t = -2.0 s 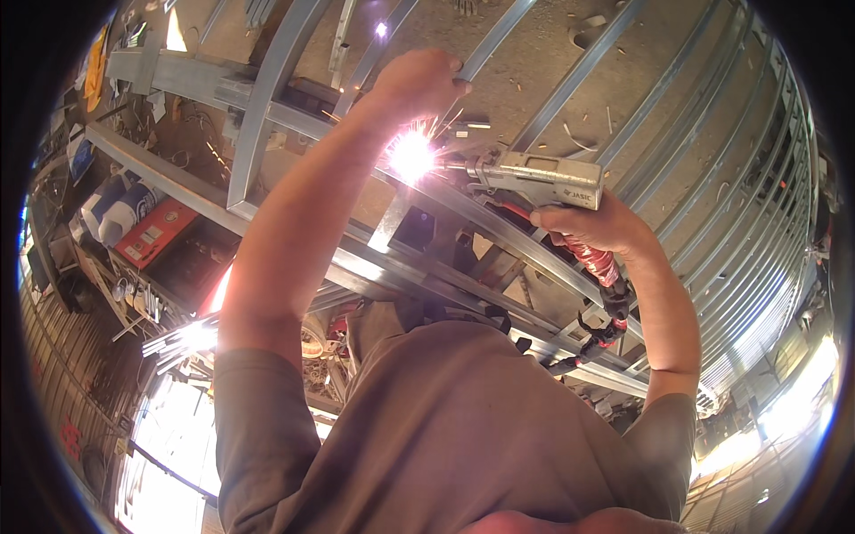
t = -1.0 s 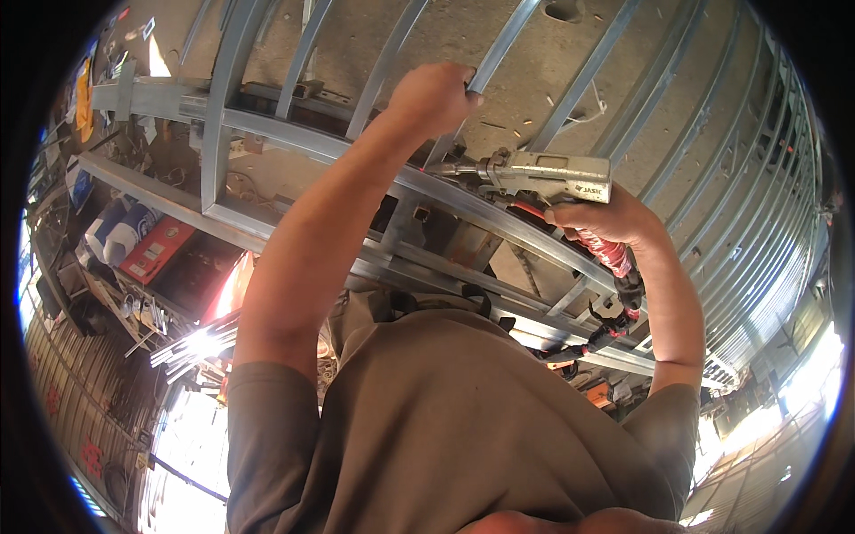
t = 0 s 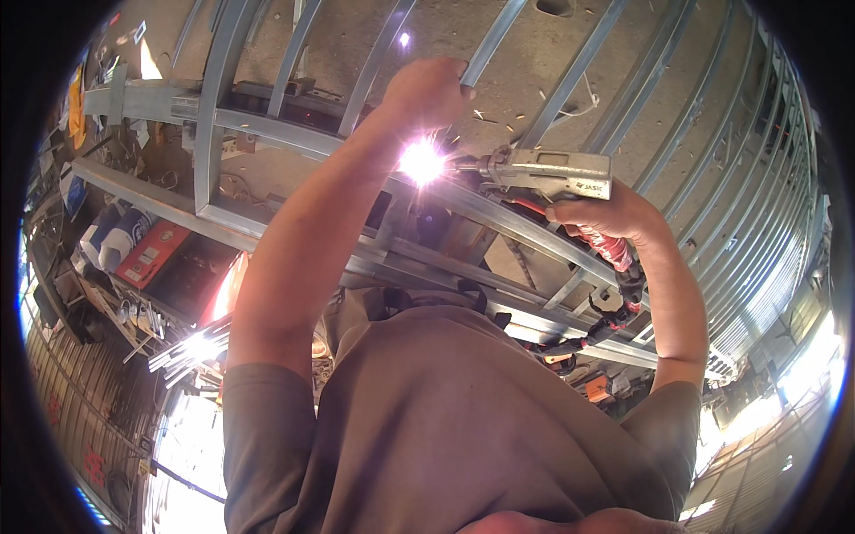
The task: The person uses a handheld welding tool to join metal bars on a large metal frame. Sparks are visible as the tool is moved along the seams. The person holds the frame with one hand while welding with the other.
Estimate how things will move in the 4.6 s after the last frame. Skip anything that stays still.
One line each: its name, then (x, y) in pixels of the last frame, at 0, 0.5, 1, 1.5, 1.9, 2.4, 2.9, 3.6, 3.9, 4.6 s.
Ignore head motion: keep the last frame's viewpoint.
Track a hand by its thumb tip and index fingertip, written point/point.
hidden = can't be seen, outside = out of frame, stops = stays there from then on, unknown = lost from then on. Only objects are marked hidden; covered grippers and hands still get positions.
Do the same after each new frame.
silver handheld laser welding gun: (549, 172) (583, 187) (589, 206) (585, 204) (586, 206) (588, 208) (620, 219) (465, 274) (392, 232) (397, 233)
left hand: (469, 94)/(457, 83) (466, 79)/(449, 63) (518, 146)/(511, 102) (508, 144)/(502, 102) (510, 145)/(504, 102) (509, 144)/(505, 103) (472, 116)/(453, 82) (386, 199)/(329, 163) (393, 198)/(343, 157) (395, 196)/(349, 156)
right hand: (549, 216)/(543, 193) (581, 230)/(575, 207) (593, 247)/(583, 223) (588, 247)/(575, 216) (588, 247)/(575, 217) (591, 249)/(579, 220) (617, 259)/(608, 237) (471, 302)/(474, 248) (413, 264)/(397, 214) (418, 258)/(394, 212)

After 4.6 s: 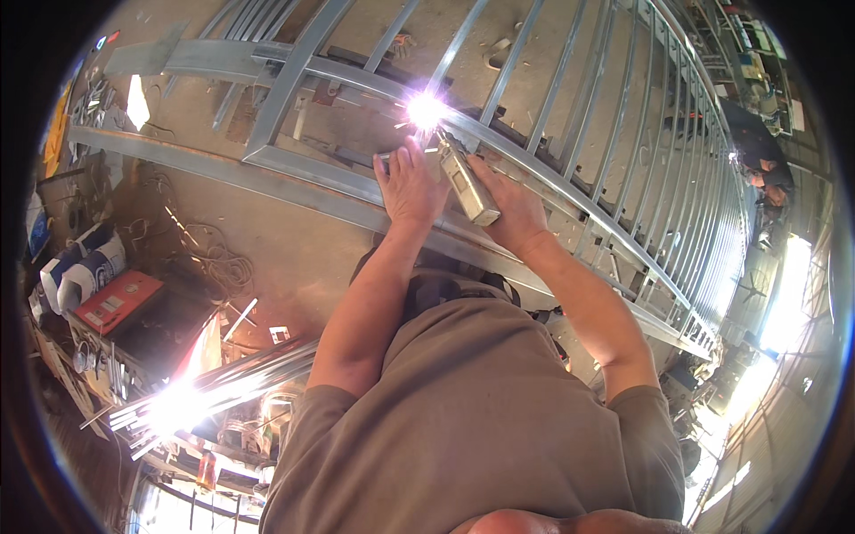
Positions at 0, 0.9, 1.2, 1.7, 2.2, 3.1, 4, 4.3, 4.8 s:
silver handheld laser welding gun: (466, 183) (491, 204) (505, 209) (503, 210) (508, 210) (557, 208) (482, 172) stops
left hand: (440, 176)/(405, 135) (451, 178)/(405, 137) (454, 177)/(405, 138) (451, 178)/(404, 137) (451, 178)/(404, 138) (316, 186)/(280, 200) (308, 202)/(308, 228) stops
right hand: (480, 211)/(471, 156) (498, 229)/(499, 175) (512, 241)/(514, 186) (513, 245)/(510, 184) (517, 246)/(516, 185) (566, 242)/(560, 191) (494, 205)/(488, 197) stops

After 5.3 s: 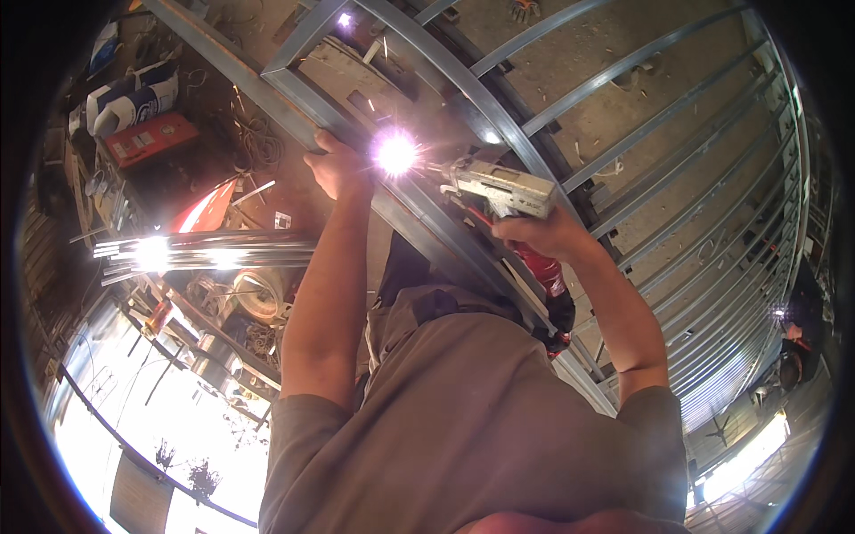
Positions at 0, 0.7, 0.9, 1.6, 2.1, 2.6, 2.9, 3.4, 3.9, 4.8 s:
silver handheld laser welding gun: (505, 188) (536, 228) (535, 229) (535, 232) (537, 233) (622, 307) (627, 482) hidden hidden (653, 282)
left hand: (317, 129)/(314, 154) (317, 129)/(311, 153) (316, 130)/(311, 153) (315, 129)/(311, 152) (316, 128)/(312, 151) (322, 122)/(323, 144) (318, 98)/(313, 112) (351, 187)/(353, 179) (521, 237)/(516, 216) (584, 223)/(590, 176)
right hand: (495, 230)/(490, 208) (531, 268)/(523, 234) (529, 269)/(523, 234) (531, 271)/(524, 234) (533, 276)/(526, 241) (600, 337)/(608, 308) (600, 474)/(611, 469) outside unknown

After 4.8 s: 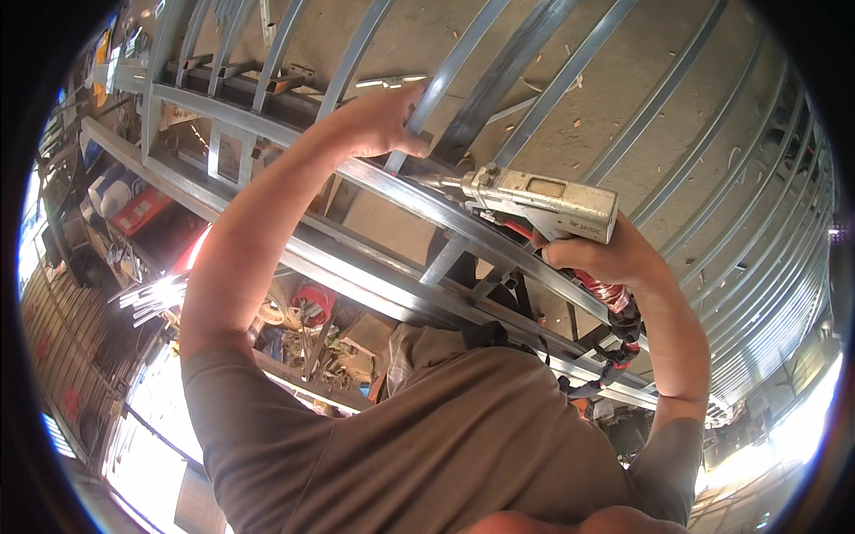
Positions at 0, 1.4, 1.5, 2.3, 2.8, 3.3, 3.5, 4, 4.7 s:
silver handheld laser welding gun: (541, 203) (520, 198) (520, 198) (527, 202) (600, 245) (580, 242) stops
left hand: (418, 154)/(425, 93) (426, 156)/(431, 100) (428, 157)/(432, 101) (431, 157)/(432, 97) (504, 165)/(501, 109) (502, 183)/(501, 109) (501, 182)/(500, 109) (503, 182)/(502, 109) (499, 181)/(508, 106)
right hand: (552, 255)/(530, 210) (525, 250)/(501, 198) (526, 251)/(502, 198) (532, 255)/(510, 203) (594, 292)/(584, 247) (581, 292)/(568, 249) stops

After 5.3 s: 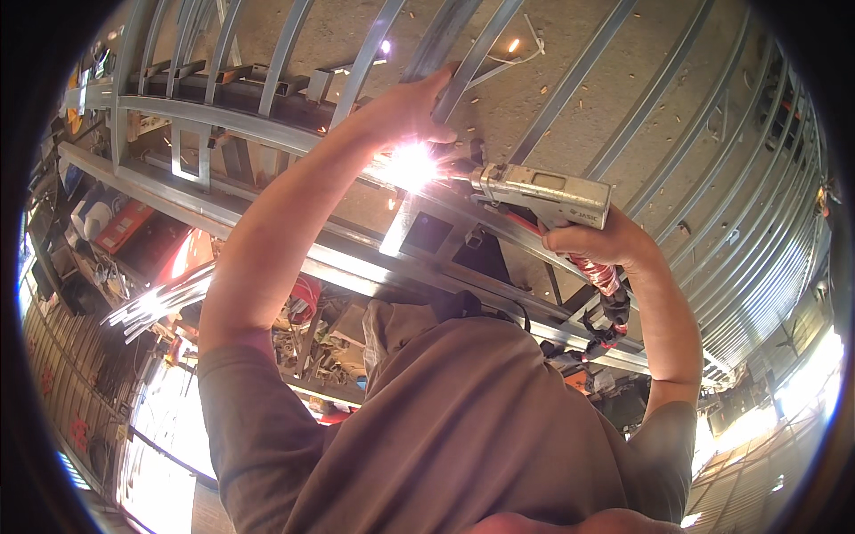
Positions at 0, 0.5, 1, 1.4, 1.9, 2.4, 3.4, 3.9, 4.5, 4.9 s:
silver handheld laser welding gun: (545, 195) (590, 207) (593, 227) (591, 225) (588, 223) (587, 224) (593, 228) (635, 255) (620, 251) (619, 252)
left hand: (451, 139)/(448, 63) (460, 104)/(446, 40) (505, 172)/(504, 109) (502, 171)/(504, 109) (505, 173)/(502, 107) (502, 171)/(501, 106) (503, 172)/(499, 107) (562, 161)/(545, 109) (555, 199)/(556, 143) (550, 196)/(553, 138)
right hand: (551, 246)/(536, 204) (584, 257)/(576, 228) (596, 276)/(587, 249) (595, 271)/(594, 256) (591, 271)/(582, 248) (588, 269)/(580, 243) (594, 274)/(586, 247) (627, 293)/(623, 274) (620, 291)/(611, 272) (619, 293)/(609, 275)

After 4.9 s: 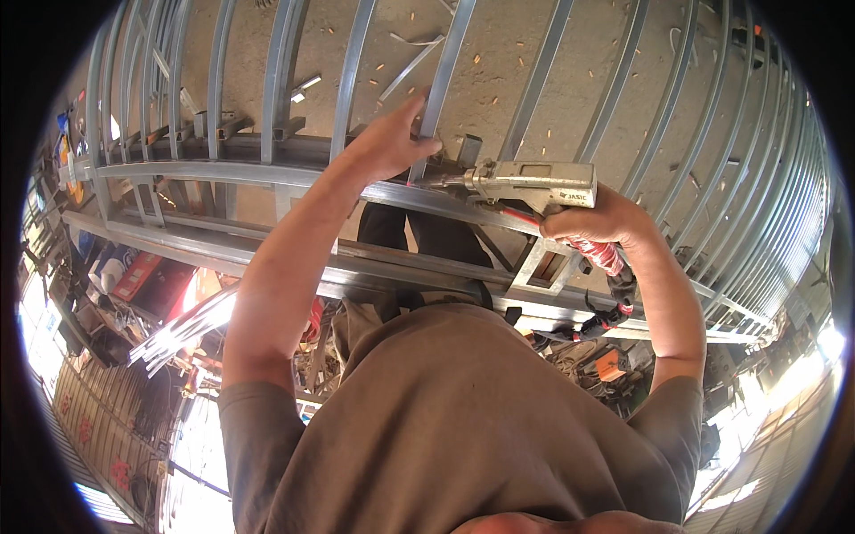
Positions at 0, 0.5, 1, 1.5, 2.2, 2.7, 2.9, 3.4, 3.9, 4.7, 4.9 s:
silver handheld laser welding gun: (536, 183) (533, 184) (534, 186) (539, 187) (568, 193) (531, 235) (460, 256) (335, 245) (333, 243) (339, 244) (344, 249)
left hand: (437, 147)/(427, 88) (436, 154)/(430, 90) (440, 155)/(432, 91) (438, 154)/(431, 94) (397, 117)/(372, 74) (341, 206)/(281, 194) (346, 202)/(284, 188) (350, 204)/(295, 178) (348, 206)/(298, 176) (349, 202)/(296, 178) (354, 201)/(298, 179)
right hand: (547, 233)/(537, 216) (545, 232)/(530, 208) (548, 234)/(529, 206) (551, 236)/(535, 210) (571, 242)/(560, 224) (526, 290)/(513, 250) (462, 300)/(441, 236) (357, 269)/(329, 222) (357, 262)/(320, 225) (365, 266)/(323, 227) (368, 272)/(331, 230)

